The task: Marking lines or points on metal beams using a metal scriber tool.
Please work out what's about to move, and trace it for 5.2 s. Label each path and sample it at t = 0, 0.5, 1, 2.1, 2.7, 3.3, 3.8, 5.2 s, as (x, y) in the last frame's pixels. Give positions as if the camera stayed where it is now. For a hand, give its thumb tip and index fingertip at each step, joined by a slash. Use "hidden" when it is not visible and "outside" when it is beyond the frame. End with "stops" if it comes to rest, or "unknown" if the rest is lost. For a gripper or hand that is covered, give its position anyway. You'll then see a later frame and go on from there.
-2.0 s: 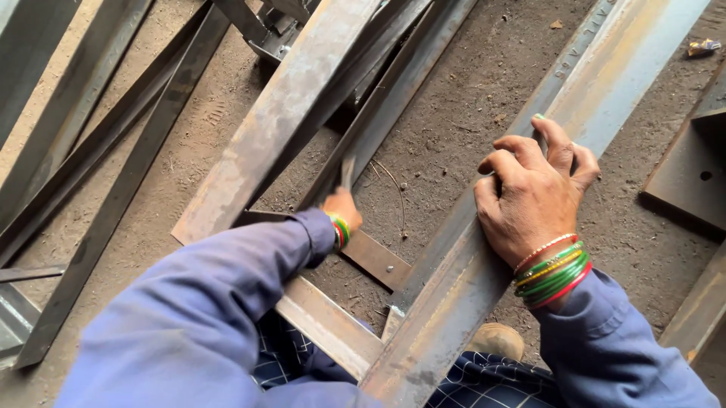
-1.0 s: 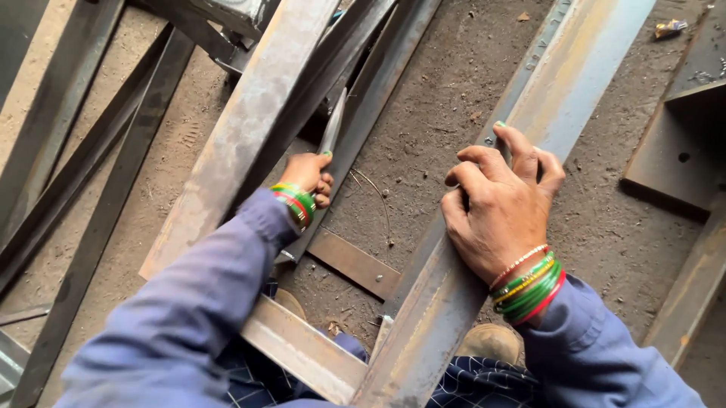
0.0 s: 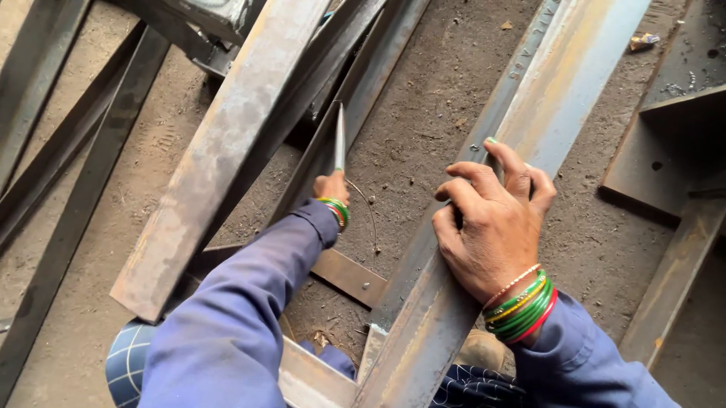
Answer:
flat-tipped steel scriber (chisel): (339, 147) (347, 144) (358, 136) (349, 151) (314, 129) (343, 134) (379, 135) (323, 154)
left hand: (340, 168)/(344, 185) (356, 171)/(344, 181) (357, 169)/(342, 173) (361, 176)/(346, 184) (327, 139)/(309, 143) (351, 160)/(337, 170) (371, 160)/(355, 168) (332, 172)/(325, 176)

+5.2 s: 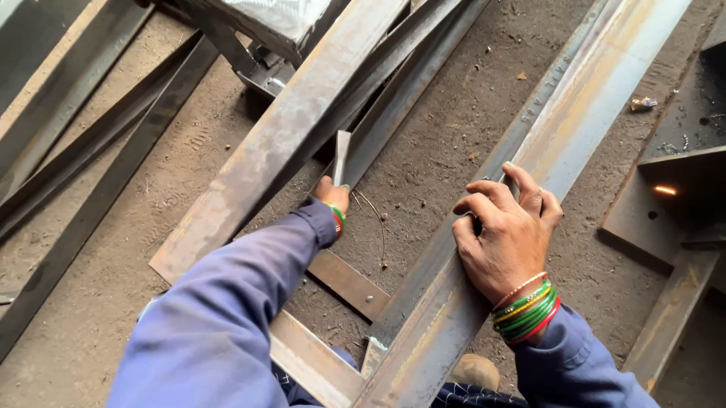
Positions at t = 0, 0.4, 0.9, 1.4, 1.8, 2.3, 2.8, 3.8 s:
flat-tipped steel scriber (chisel): (339, 168) (345, 149) (355, 133) (353, 156) (360, 179) (324, 204) (368, 151) (379, 123)
left hand: (345, 185)/(336, 188) (343, 175)/(338, 160) (351, 161)/(346, 152) (352, 173)/(347, 162) (365, 200)/(363, 196) (335, 221)/(336, 226) (364, 179)/(360, 178) (369, 143)/(367, 135)

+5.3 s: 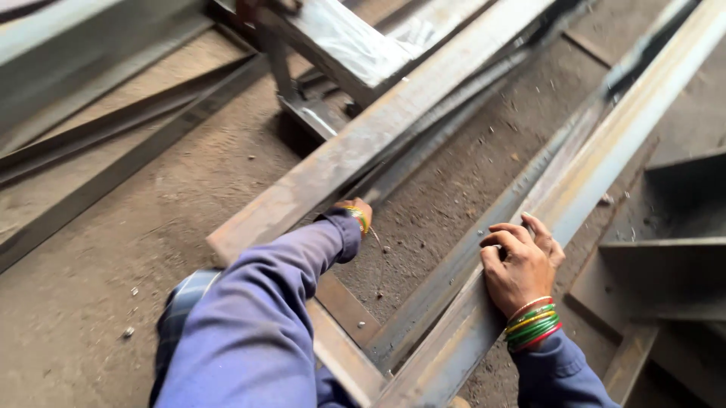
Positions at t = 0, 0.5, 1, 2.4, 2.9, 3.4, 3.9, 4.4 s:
flat-tipped steel scriber (chisel): (370, 197) (334, 263) (264, 230) (51, 286) (208, 236) (239, 235) (245, 185) (271, 119)
left hand: (361, 214)/(359, 204) (308, 284)/(319, 246) (232, 288)/(230, 247) (33, 332)/(24, 303) (196, 253)/(198, 240) (226, 259)/(228, 248) (241, 213)/(248, 202) (276, 124)/(278, 129)
right hand: (490, 245)/(485, 244) (493, 249)/(489, 246) (514, 259)/(507, 254) (509, 297)/(523, 277) (421, 235)/(435, 212) (271, 220)/(278, 217) (322, 160)/(311, 131) (342, 130)/(322, 65)

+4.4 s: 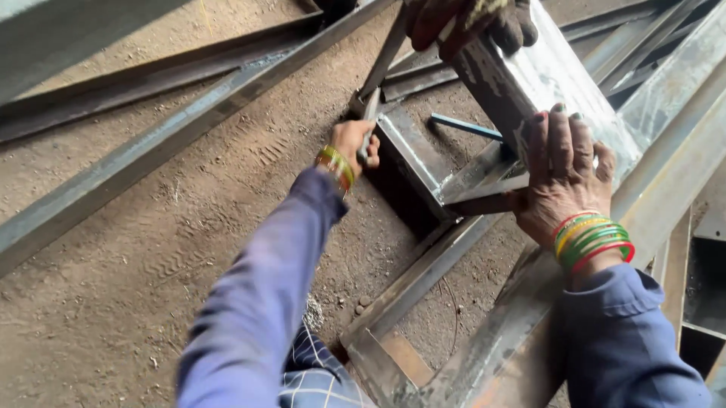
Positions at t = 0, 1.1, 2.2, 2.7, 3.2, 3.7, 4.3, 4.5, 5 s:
flat-tipped steel scriber (chisel): (369, 120) (375, 130) (370, 128) (382, 138) (369, 127) (363, 124) (368, 114) (359, 130) (360, 118)
left hand: (374, 129)/(374, 136) (381, 139)/(384, 138) (379, 145)/(373, 140) (374, 163)/(369, 161) (365, 148)/(366, 134) (362, 146)/(361, 130) (375, 137)/(367, 132) (367, 161)/(358, 144) (368, 138)/(357, 139)
right hand: (514, 199)/(539, 119) (494, 195)/(529, 109) (495, 196)/(533, 111) (495, 194)/(529, 107) (495, 189)/(533, 106) (494, 190)/(524, 107) (501, 193)/(532, 106) (498, 191)/(525, 105) (498, 192)/(526, 107)

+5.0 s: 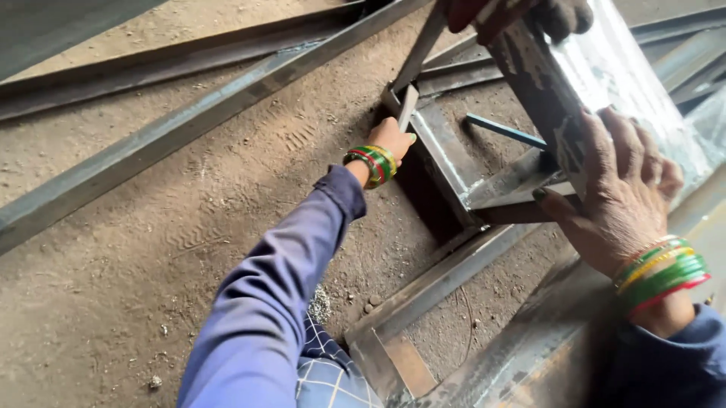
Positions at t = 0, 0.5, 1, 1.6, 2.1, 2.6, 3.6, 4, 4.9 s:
flat-tipped steel scriber (chisel): (405, 116) (407, 126) (409, 142) (329, 256) hidden hidden hidden (213, 294) outside
left hand: (411, 137)/(399, 137) (415, 139)/(412, 139) (415, 163)/(410, 158) (319, 287)/(321, 252) (313, 266)/(314, 270) (331, 221)/(331, 218) (323, 210)/(326, 203) (259, 250)/(257, 245) outside
right hand: (543, 208)/(591, 115) (544, 206)/(591, 113) (547, 205)/(593, 113) (551, 201)/(591, 111) (571, 195)/(612, 125) (569, 333)/(613, 281) outside outside outside

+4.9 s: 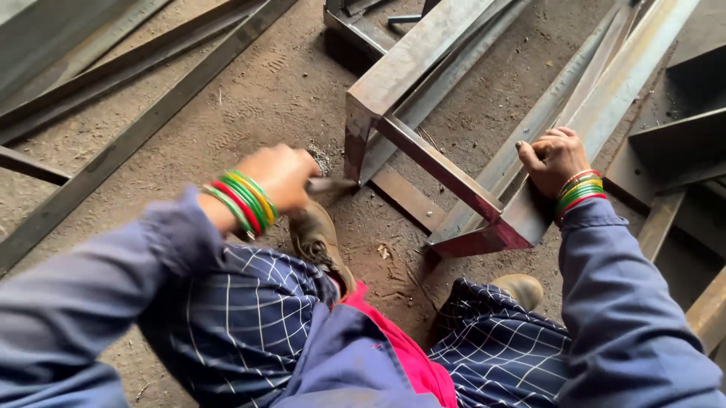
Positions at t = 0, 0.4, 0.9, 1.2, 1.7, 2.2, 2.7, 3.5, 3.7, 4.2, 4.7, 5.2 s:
flat-tipped steel scriber (chisel): (323, 185) (364, 172) (382, 146) (415, 111) (368, 156) (402, 230) (408, 232) (444, 193) (460, 195) (442, 196) (399, 197) (386, 135)
left hand: (304, 200)/(307, 184) (358, 197)/(357, 192) (377, 178)/(372, 173) (407, 133)/(404, 121) (353, 197)/(356, 173) (386, 249)/(392, 239) (398, 249)/(399, 241) (425, 219)/(430, 214) (447, 223)/(444, 221) (415, 217)/(420, 214) (383, 199)/(390, 199) (407, 130)/(394, 142)
right hand: (520, 147)/(533, 162) (519, 148)/(531, 162) (509, 136)/(524, 150) (511, 140)/(528, 155) (511, 143)/(526, 156) (510, 136)/(530, 155) (509, 137)/(529, 156) (508, 133)/(525, 148) (506, 135)/(522, 147) (507, 136)/(524, 151) (505, 138)/(523, 156) (512, 149)/(526, 165)

